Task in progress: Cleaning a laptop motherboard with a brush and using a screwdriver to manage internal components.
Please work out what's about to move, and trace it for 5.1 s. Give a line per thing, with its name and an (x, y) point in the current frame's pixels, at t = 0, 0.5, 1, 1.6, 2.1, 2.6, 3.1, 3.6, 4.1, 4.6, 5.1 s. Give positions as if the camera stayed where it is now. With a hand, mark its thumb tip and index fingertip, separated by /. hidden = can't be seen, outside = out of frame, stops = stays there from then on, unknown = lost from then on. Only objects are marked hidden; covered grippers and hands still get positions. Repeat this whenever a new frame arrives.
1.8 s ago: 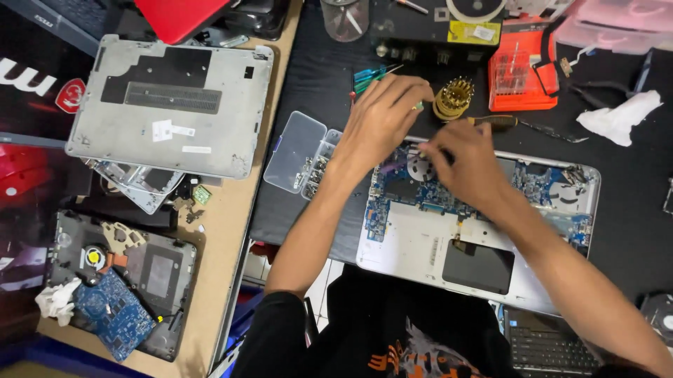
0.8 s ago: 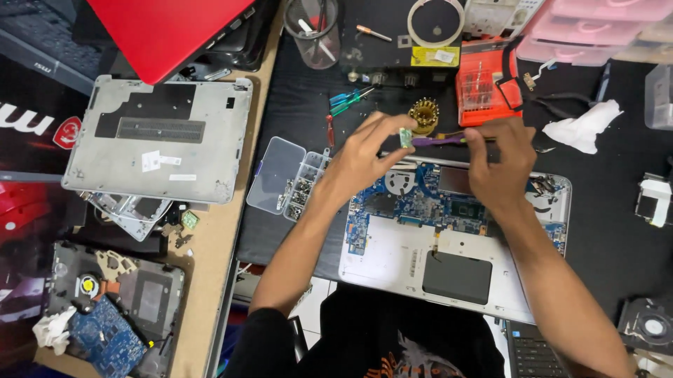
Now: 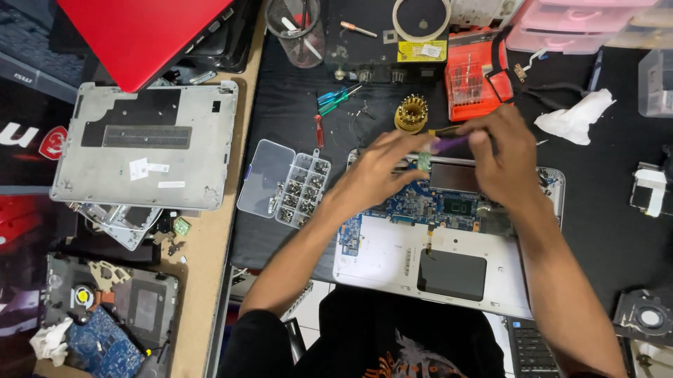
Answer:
purple toothbrush: (467, 139) (504, 155) (487, 161) (481, 161) (488, 160) (488, 155) (494, 157) (480, 171) (478, 169) (498, 161) (491, 162)
small green circuit board: (424, 162) (440, 176) (440, 174) (441, 176) (439, 173) (441, 174) (441, 176) (440, 179) (439, 178) (443, 173) (438, 174)
left hand: (428, 175)/(437, 141) (445, 197)/(450, 169) (439, 184)/(441, 165) (438, 182)/(438, 167) (437, 181)/(434, 167) (440, 184)/(438, 167) (441, 186)/(446, 161) (424, 168)/(442, 171) (427, 168)/(442, 175) (437, 181)/(434, 173) (429, 174)/(452, 167)
right hand: (475, 137)/(462, 132) (511, 149)/(516, 151) (486, 160)/(496, 156) (475, 162)/(485, 158) (482, 159)/(489, 157) (485, 157)/(491, 151) (489, 159)/(498, 153) (469, 177)/(474, 168) (470, 177)/(476, 169) (491, 164)/(498, 156) (484, 166)/(487, 159)

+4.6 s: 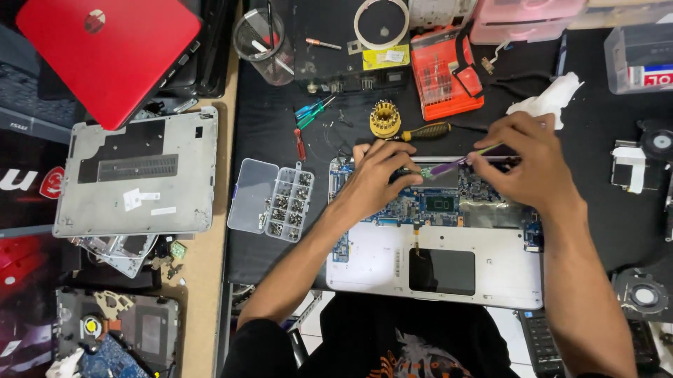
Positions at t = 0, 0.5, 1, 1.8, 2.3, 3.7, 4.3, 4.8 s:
purple toothbrush: (477, 154) (472, 156) (472, 155) (474, 153) (476, 152) (476, 151) (464, 157) (477, 151)
left hand: (420, 181)/(417, 173) (412, 174)/(433, 165) (415, 178)/(429, 167) (418, 182)/(426, 170) (430, 187)/(420, 171) stops
right hand: (471, 158)/(477, 150) (465, 160)/(468, 154) (464, 162)/(471, 156) (466, 160)/(468, 155) (466, 158)/(473, 152) (465, 158)/(467, 151) (450, 165)/(459, 162) (465, 155)/(471, 154)

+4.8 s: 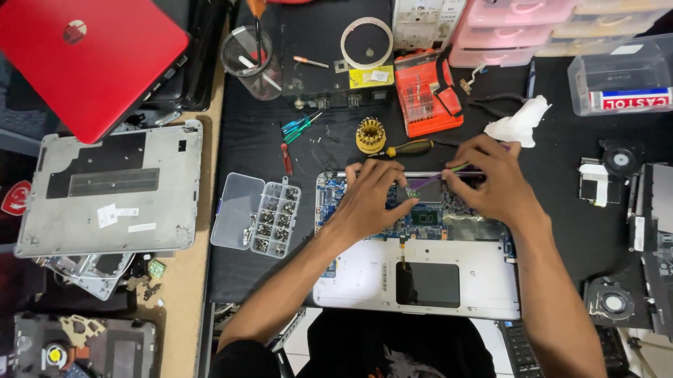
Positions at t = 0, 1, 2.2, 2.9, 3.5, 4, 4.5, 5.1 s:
purple toothbrush: (456, 169) (451, 170) (441, 178) (455, 171) (449, 174) (448, 177) (456, 173) (457, 176)
right hand: (445, 173)/(450, 172) (436, 181)/(443, 176) (428, 187)/(435, 183) (442, 180)/(451, 177) (439, 182)/(446, 179) (437, 184)/(444, 182) (446, 178)/(453, 177) (447, 183)/(449, 179)

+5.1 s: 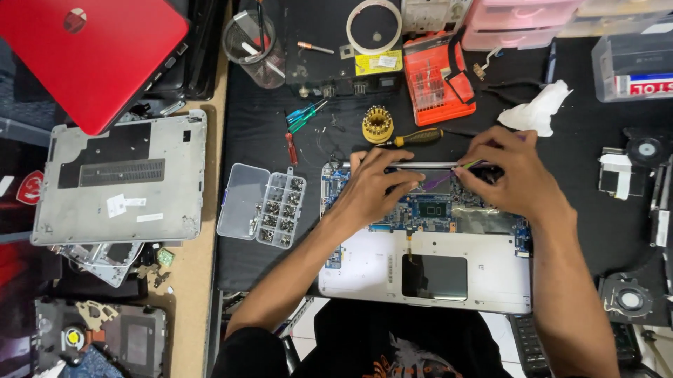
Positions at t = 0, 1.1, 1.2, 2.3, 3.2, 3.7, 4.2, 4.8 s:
purple toothbrush: (469, 165) (457, 170) (461, 167) (474, 162) (473, 163) (479, 156) (483, 155) (480, 159)
left hand: (412, 183)/(422, 178) (413, 183)/(423, 179) (413, 183)/(422, 179) (411, 182)/(423, 179) (405, 181)/(424, 178) (414, 200)/(414, 176) (417, 192)/(429, 177) (408, 183)/(434, 173)
right hand: (458, 172)/(460, 168) (445, 183)/(448, 174) (449, 178)/(452, 172) (463, 170)/(466, 164) (462, 171)/(465, 167) (468, 161)/(471, 154) (474, 157)/(478, 152) (470, 164)/(471, 158)

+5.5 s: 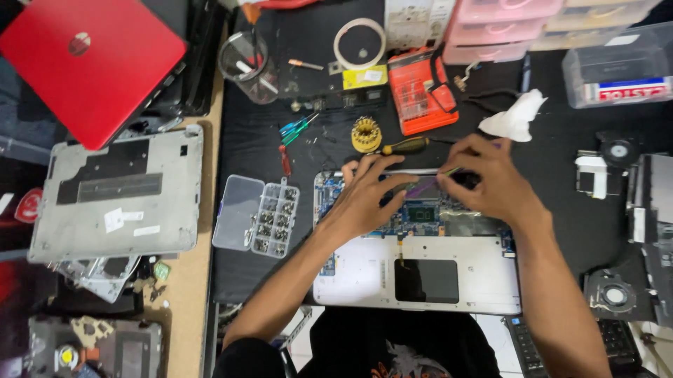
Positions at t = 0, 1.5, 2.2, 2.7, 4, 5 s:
right hand: (439, 178)/(444, 176) (438, 180)/(442, 177) (452, 169)/(452, 164) (441, 178)/(442, 176) (449, 178)/(448, 173) (439, 183)/(440, 179)

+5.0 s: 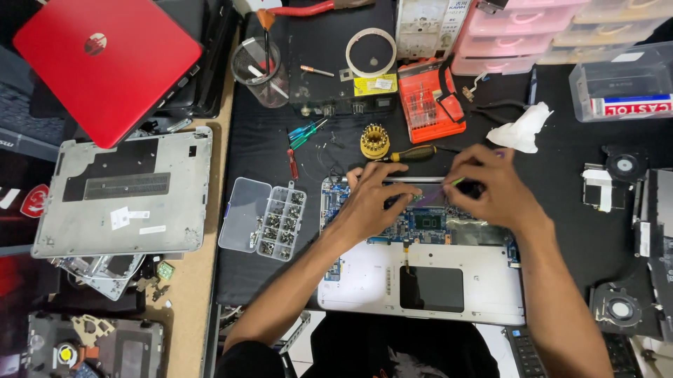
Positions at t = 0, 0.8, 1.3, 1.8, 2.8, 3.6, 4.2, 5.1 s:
purple toothbrush: (456, 182) (458, 177) (457, 181) (454, 182) (470, 174) (465, 175) (456, 181) (451, 184)
right hand: (445, 191)/(445, 186) (448, 184)/(447, 181) (448, 187)/(447, 186) (444, 188)/(447, 186) (464, 179)/(463, 175) (459, 184)/(459, 179) (443, 188)/(448, 186) (439, 191)/(443, 190)

